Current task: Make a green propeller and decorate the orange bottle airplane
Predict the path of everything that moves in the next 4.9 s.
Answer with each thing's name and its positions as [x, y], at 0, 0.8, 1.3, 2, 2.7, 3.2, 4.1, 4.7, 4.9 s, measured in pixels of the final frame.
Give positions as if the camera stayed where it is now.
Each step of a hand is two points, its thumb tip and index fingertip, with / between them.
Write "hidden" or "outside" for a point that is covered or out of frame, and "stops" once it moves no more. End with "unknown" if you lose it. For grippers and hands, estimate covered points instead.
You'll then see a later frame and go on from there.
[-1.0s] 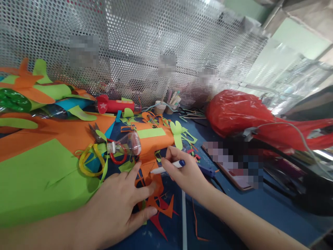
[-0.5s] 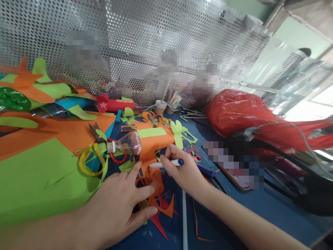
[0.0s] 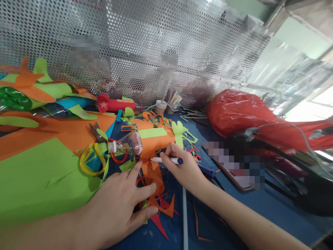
right hand: [162, 154]/[170, 160] [164, 158]/[172, 164] [157, 156]/[164, 164] [162, 153]/[171, 160] stops

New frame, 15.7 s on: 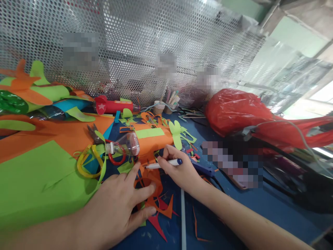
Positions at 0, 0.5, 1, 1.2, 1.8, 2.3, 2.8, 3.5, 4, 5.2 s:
white marker with blue end: [164, 165] [164, 164] [175, 156] [169, 163] [164, 164] stops
right hand: [158, 157]/[166, 163] [158, 157]/[167, 163] [171, 144]/[169, 153] [157, 155]/[165, 160] [154, 159]/[162, 163] stops

